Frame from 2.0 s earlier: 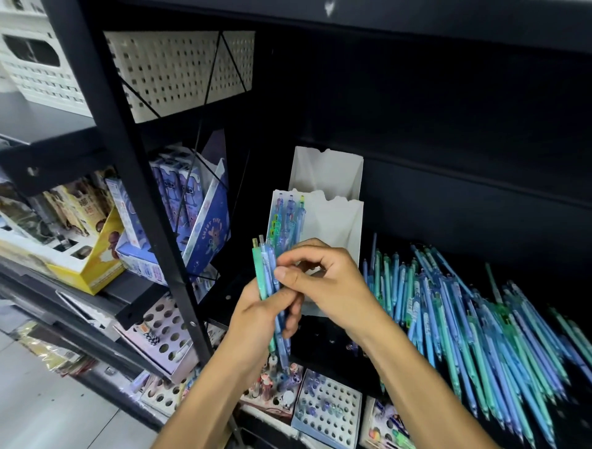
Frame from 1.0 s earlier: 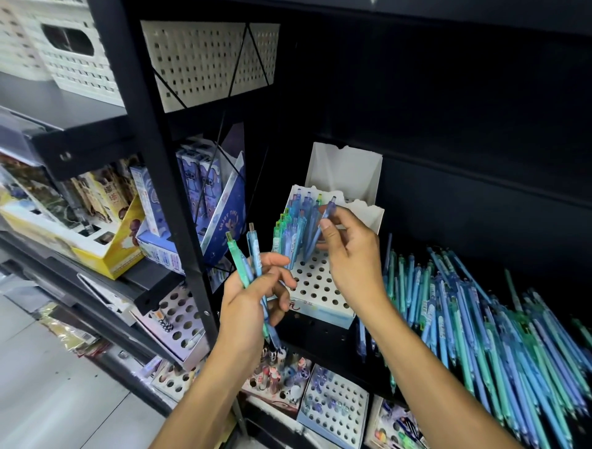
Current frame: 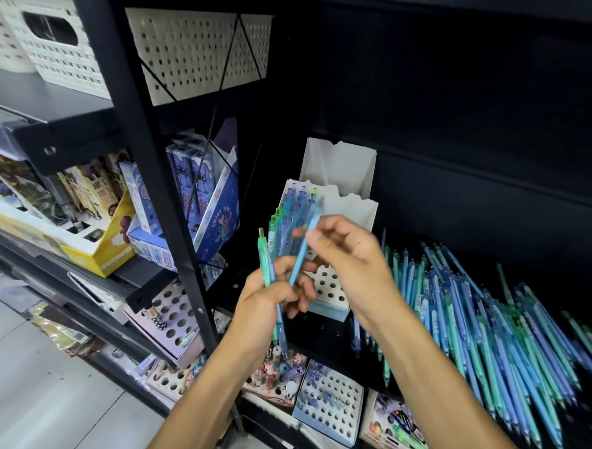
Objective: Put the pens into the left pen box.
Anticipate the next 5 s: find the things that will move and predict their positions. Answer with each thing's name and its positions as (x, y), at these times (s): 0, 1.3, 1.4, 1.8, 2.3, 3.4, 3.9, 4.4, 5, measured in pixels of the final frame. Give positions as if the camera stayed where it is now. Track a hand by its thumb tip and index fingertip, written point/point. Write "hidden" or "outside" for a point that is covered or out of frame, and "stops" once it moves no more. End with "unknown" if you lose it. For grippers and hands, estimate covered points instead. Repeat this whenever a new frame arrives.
blue pen: (303, 248) (299, 235) (299, 236) hidden hidden hidden hidden hidden hidden
lavender pen: (278, 310) (251, 299) (252, 298) (278, 284) (321, 245) (302, 244) hidden hidden hidden
green pen: (268, 275) (233, 276) (235, 275) (270, 280) (260, 276) (247, 275) (266, 269) (303, 254) (326, 263)
left hand: (296, 299)/(314, 279) (266, 289)/(280, 276) (269, 291)/(280, 280) (292, 315)/(303, 297) (282, 270)/(301, 260) (265, 264)/(277, 243) (284, 269)/(277, 229) (309, 294)/(281, 236) (471, 335)/(463, 297)
right hand: (311, 236)/(306, 236) (291, 237)/(302, 234) (292, 241)/(304, 237) (282, 266)/(276, 261) (348, 218)/(355, 223) (293, 243)/(309, 248) (269, 276)/(269, 273) (310, 248)/(308, 248) (528, 312)/(528, 303)

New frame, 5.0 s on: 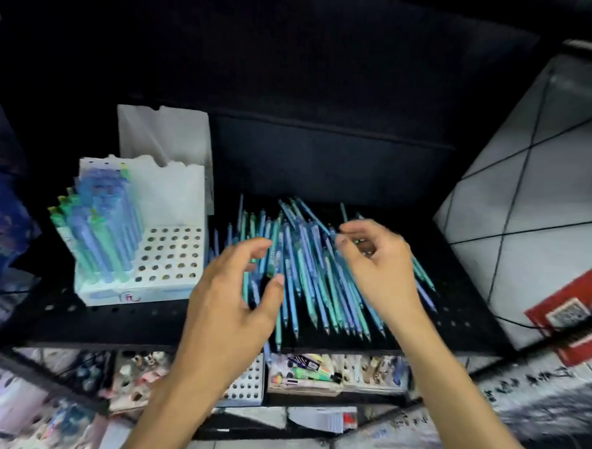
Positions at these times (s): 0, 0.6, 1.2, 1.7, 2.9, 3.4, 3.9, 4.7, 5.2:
bunch of blue and green pens: hidden (360, 256) (371, 260) (365, 254) (346, 236) (346, 241) (366, 246) (332, 229) (343, 221)
small bunch of blue and green pens: (412, 273) (410, 262) (411, 252) (427, 228) (391, 232) (393, 239) (413, 210) hidden hidden
left hand: (283, 273)/(275, 241) (388, 255)/(361, 234) (392, 256)/(383, 249) (387, 234)/(367, 225) (347, 208)/(345, 207) (356, 212)/(345, 210) (400, 192)/(369, 214) (342, 203)/(336, 206) (349, 196)/(349, 202)
right hand: (340, 237)/(339, 230) (393, 263)/(402, 255) (402, 259)/(403, 252) (419, 234)/(419, 232) (383, 242)/(391, 230) (377, 239)/(387, 235) (389, 212)/(389, 218) (410, 201)/(397, 188) (452, 229)/(450, 240)

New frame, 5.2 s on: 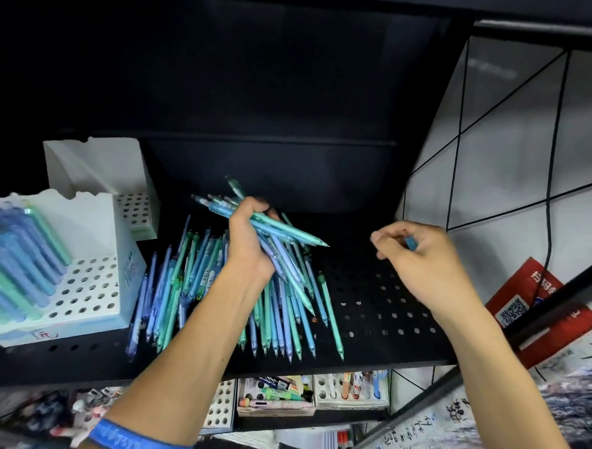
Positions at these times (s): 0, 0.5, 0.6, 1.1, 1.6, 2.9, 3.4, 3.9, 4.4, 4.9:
bunch of blue and green pens: (265, 233) (328, 194) (348, 190) (358, 209) (349, 216) outside outside outside outside outside
blue pen: (410, 243) (423, 256) (408, 263) (382, 265) (373, 264) (92, 219) (57, 226) (52, 233) outside outside
left hand: (272, 207)/(267, 214) (349, 189)/(344, 175) (364, 194)/(363, 180) (378, 221)/(376, 205) (369, 225)/(367, 195) outside outside outside outside (7, 310)/outside
right hand: (373, 232)/(370, 244) (387, 243)/(392, 249) (379, 252)/(386, 250) (359, 258)/(376, 239) (354, 263)/(366, 251) (82, 199)/(66, 187) (43, 213)/(47, 202) (47, 241)/(59, 253) outside outside

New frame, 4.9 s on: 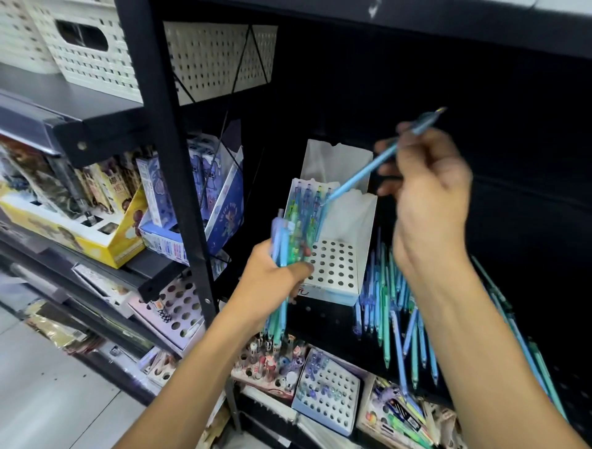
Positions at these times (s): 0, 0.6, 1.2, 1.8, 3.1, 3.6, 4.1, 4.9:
bunch of blue and green pens: (283, 273) (262, 266) (266, 264) (271, 260) (258, 261) (260, 260) (261, 257) (254, 266)
blue pen: (379, 160) (327, 217) (324, 215) hidden hidden hidden hidden hidden
blue pen: hidden hidden hidden hidden (331, 214) (321, 223) hidden hidden
green pen: hidden hidden hidden hidden hidden hidden (284, 280) (326, 223)
left hand: (306, 267)/(303, 256) (286, 252)/(284, 243) (290, 251)/(288, 242) (294, 218)/(288, 228) (281, 235)/(267, 227) (283, 236)/(269, 232) (283, 224)/(267, 238) (267, 225)/(252, 242)
right hand: (400, 145)/(396, 137) (334, 206)/(330, 210) (322, 211)/(328, 217) (293, 258)/(299, 262) (325, 229)/(327, 227) (319, 243)/(320, 247) (280, 292)/(286, 286) (321, 230)/(326, 226)

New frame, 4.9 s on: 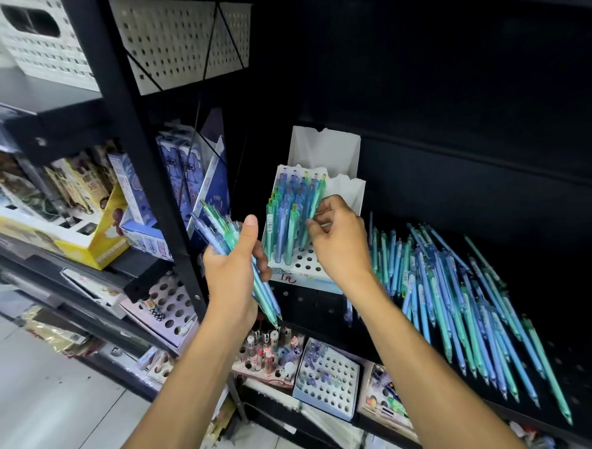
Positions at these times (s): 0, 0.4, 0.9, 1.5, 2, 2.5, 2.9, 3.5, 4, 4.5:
bunch of blue and green pens: (240, 259) (245, 259) (249, 261) (247, 261) (243, 252) (238, 260) (234, 263) (236, 255) (254, 254) (237, 263)
green pen: hidden hidden hidden hidden (268, 272) (322, 214) (310, 220) (299, 223) stops
blue pen: hidden hidden hidden hidden hidden hidden hidden (259, 274) (286, 266) (325, 221)
left hand: (251, 216)/(237, 235) (258, 216)/(246, 235) (261, 218)/(253, 241) (256, 216)/(250, 237) (248, 208)/(262, 230) (259, 219)/(246, 238) (251, 223)/(240, 239) (240, 211)/(251, 232) (276, 213)/(266, 244) (249, 217)/(244, 237)
right hand: (309, 219)/(313, 214) (309, 230)/(312, 224) (304, 217)/(310, 225) (288, 248)/(292, 254) (271, 281)/(271, 269) (319, 238)/(319, 237) (306, 234)/(306, 234) (260, 276)/(265, 273) (289, 274)/(290, 262) (312, 238)/(317, 236)

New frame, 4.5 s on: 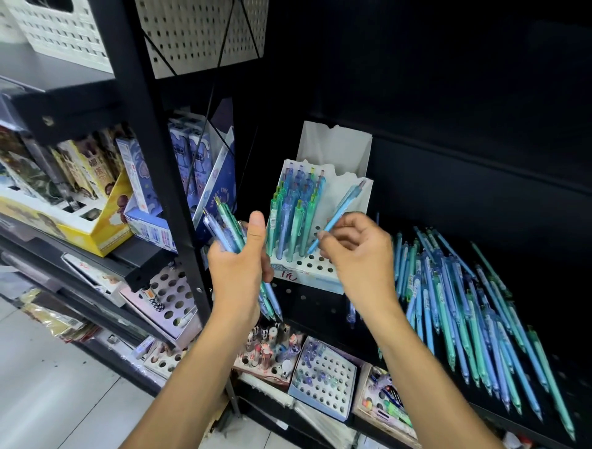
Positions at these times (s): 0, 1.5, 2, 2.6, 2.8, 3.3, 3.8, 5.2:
bunch of blue and green pens: (242, 257) (270, 256) (255, 256) (247, 257) (246, 256) (290, 263) (297, 265) (260, 258)
blue pen: (334, 219) hidden (307, 234) stops
lavender pen: hidden (314, 235) (333, 175) (326, 198) (324, 195) hidden hidden hidden
green pen: hidden hidden hidden hidden hidden (299, 260) (311, 261) (327, 197)
left hand: (257, 211)/(249, 232) (279, 221)/(284, 210) (261, 226)/(262, 219) (256, 226)/(256, 219) (257, 225)/(257, 219) (303, 224)/(315, 207) (310, 222)/(322, 215) (268, 215)/(273, 221)
right hand: (319, 236)/(324, 234) (325, 270)/(323, 272) (333, 198)/(330, 196) (338, 226)/(325, 215) (334, 223)/(327, 211) (304, 246)/(292, 248) (303, 253)/(301, 237) (333, 218)/(333, 179)

